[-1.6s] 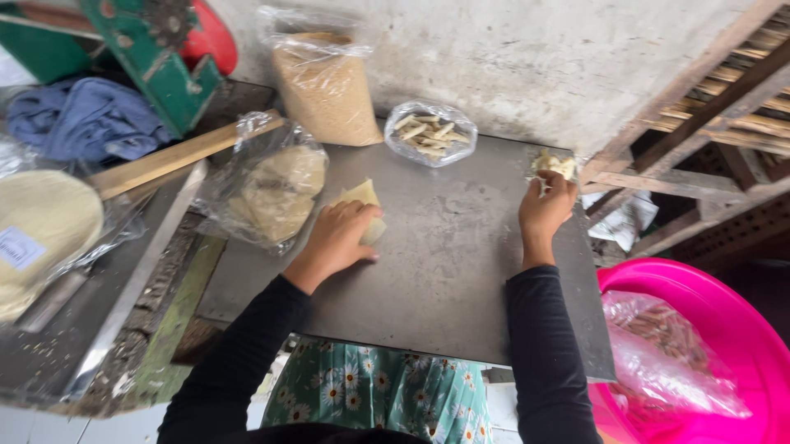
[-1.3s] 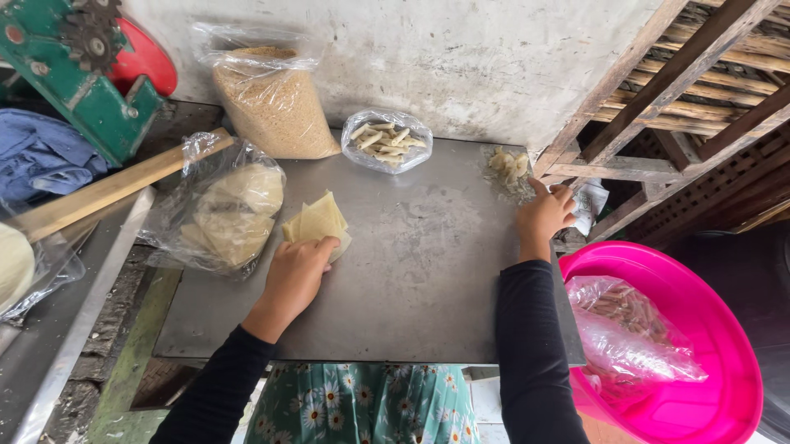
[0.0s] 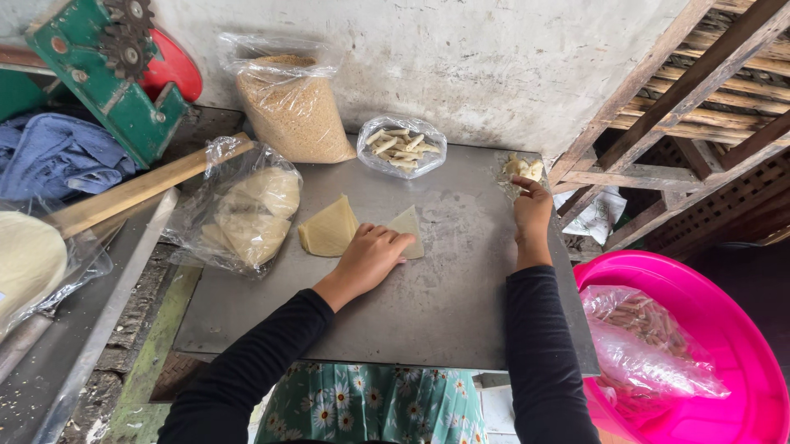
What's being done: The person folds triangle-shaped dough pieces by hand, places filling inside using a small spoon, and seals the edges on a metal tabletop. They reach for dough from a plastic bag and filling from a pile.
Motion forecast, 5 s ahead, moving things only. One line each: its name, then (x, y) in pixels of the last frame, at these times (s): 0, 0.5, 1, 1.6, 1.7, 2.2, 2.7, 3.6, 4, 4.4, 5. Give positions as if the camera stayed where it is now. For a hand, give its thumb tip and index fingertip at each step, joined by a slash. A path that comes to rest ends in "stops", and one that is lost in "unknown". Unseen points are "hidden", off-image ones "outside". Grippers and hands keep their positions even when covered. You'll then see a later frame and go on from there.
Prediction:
triangular dough wrapper: (406, 233) (415, 232) (413, 246) stops
left hand: (404, 260)/(408, 243) (424, 258)/(425, 248) (399, 237)/(392, 221) (394, 243)/(390, 229) stops
right hand: (521, 204)/(514, 179) (536, 213)/(529, 186) (523, 212)/(507, 188) (455, 224)/(422, 219) (449, 220)/(423, 216) (453, 234)/(415, 222) (448, 221)/(424, 213) (459, 240)/(422, 230) (450, 224)/(423, 214) (454, 238)/(418, 231) (450, 232)/(417, 216)

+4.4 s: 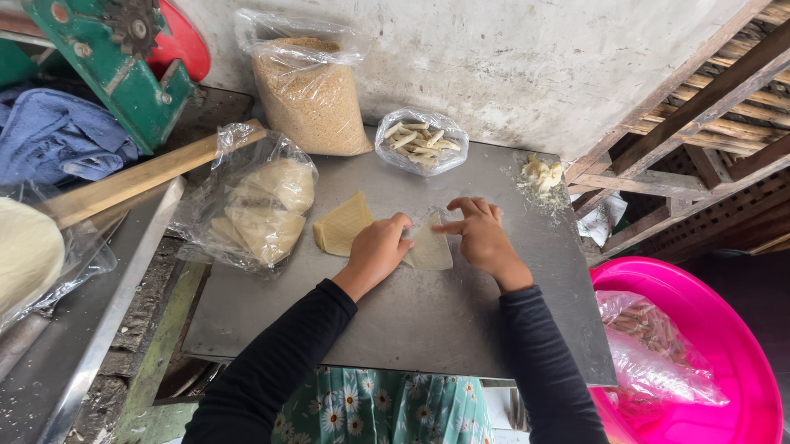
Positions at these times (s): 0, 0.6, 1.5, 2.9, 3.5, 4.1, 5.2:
small clear plastic spoon: hidden hidden hidden (338, 54) (318, 45) (324, 31) (328, 50)
right hand: (473, 239)/(436, 230) (469, 233)/(436, 214) (466, 236)/(437, 225) (354, 56)/(352, 46) (332, 43)/(331, 35) (348, 23)/(346, 21) (359, 51)/(350, 47)

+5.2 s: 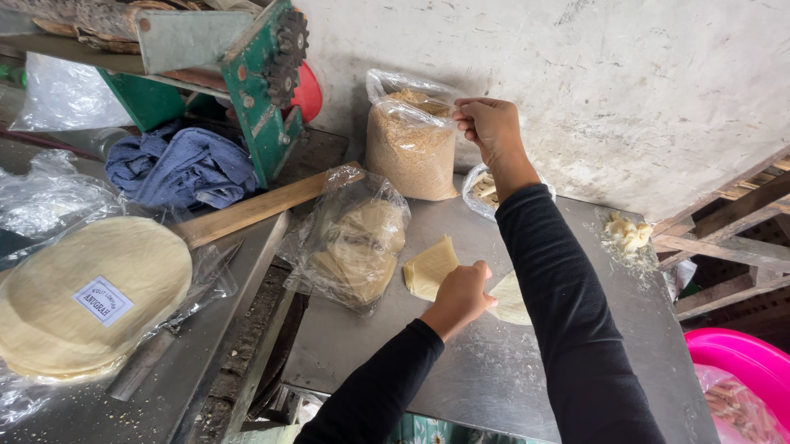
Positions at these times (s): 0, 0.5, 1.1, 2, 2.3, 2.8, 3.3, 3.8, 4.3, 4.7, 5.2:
small clear plastic spoon: (437, 107) (445, 100) (540, 199) (544, 313) (553, 319) (499, 123) hidden hidden hidden hidden hidden
left hand: (496, 300)/(486, 276) (497, 303)/(487, 277) (492, 305)/(489, 279) (492, 307)/(488, 279) (496, 308)/(492, 279) (494, 291)/(494, 281) (500, 293)/(500, 277) (513, 305)/(507, 282) (511, 305)/(511, 283) stops
right hand: (467, 109)/(457, 105) (479, 105)/(468, 102) (578, 198)/(565, 194) (582, 331)/(573, 315) (599, 343)/(589, 328) (529, 138)/(533, 137) (545, 211)/(547, 204) (547, 329)/(545, 322) (542, 324)/(544, 316) (539, 316)/(548, 303) (525, 315)/(527, 304)

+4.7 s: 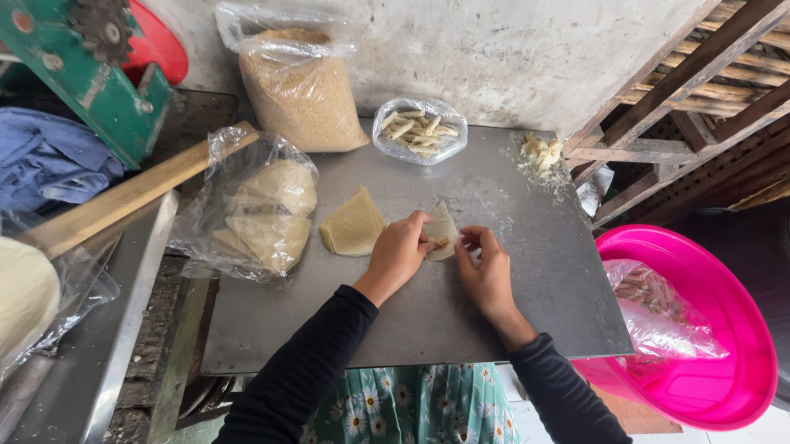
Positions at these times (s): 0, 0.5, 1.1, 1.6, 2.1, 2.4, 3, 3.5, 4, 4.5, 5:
triangular dough wrapper: (441, 233) (439, 227) (440, 226) (438, 228) (437, 226) (439, 228) (436, 228) (435, 234) (436, 223) (435, 229) (436, 217)
left hand: (432, 243)/(428, 220) (431, 243)/(430, 219) (433, 244)/(433, 219) (429, 246)/(434, 226) (419, 256)/(433, 232) (424, 241)/(430, 228) (428, 236)/(425, 222) (430, 233)/(434, 216) (430, 232)/(430, 220) (434, 233)/(433, 223) (431, 225)/(422, 208)
right hand: (458, 246)/(464, 233) (444, 249)/(444, 238) (439, 252)/(439, 240) (437, 264)/(433, 246) (437, 263)/(432, 247) (439, 258)/(434, 245) (439, 240)/(437, 236) (438, 239)/(441, 234) (437, 235)/(441, 236) (438, 241)/(440, 235) (437, 226)/(445, 225)

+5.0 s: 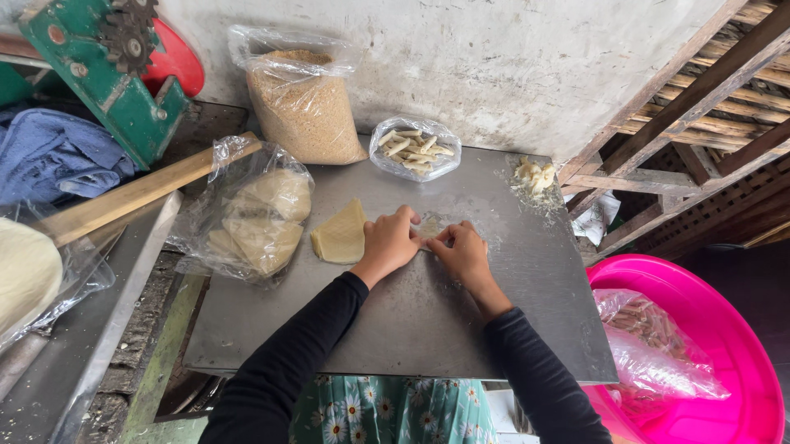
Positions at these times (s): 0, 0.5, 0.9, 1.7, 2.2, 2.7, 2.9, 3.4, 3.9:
triangular dough wrapper: (428, 232) (430, 236) (427, 231) (429, 228) (426, 217) (433, 213) (429, 212) (426, 198) (413, 184)
left hand: (423, 239)/(415, 223) (423, 242)/(425, 232) (422, 229)/(423, 218) (425, 230)/(424, 218) (418, 212)/(407, 189) (427, 205)/(423, 188) (418, 211)/(425, 196) (430, 202)/(425, 183) (416, 186)/(404, 169)
right hand: (429, 242)/(438, 241) (430, 248)/(434, 244) (431, 234)/(437, 232) (433, 235)/(437, 228) (432, 212)/(445, 201) (446, 193)/(451, 193) (438, 213)/(439, 202) (435, 205)/(436, 195) (452, 222)/(427, 221)

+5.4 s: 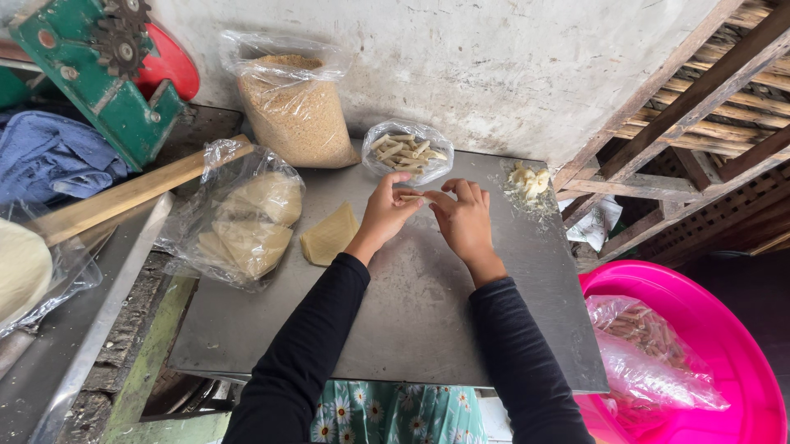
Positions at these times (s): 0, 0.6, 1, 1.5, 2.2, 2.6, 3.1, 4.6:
triangular dough wrapper: (412, 196) (387, 164) (404, 138) hidden hidden hidden hidden hidden
triangular dough wrapper: (328, 237) (328, 237) (328, 237) (328, 237) (347, 239) (344, 242) (420, 237) (413, 258)
left hand: (421, 201)/(410, 176) (398, 166)/(383, 153) (407, 144)/(393, 128) (414, 172)/(425, 162) (341, 234)/(333, 210) (325, 240)/(324, 219) (396, 218)/(394, 198) (403, 247)/(395, 227)
right hand: (433, 208)/(426, 194) (442, 197)/(448, 182) (446, 198)/(449, 188) (446, 200)/(448, 190) (460, 200)/(458, 193) (556, 218)/(550, 192) (539, 216)/(531, 189) (453, 236)/(424, 222)

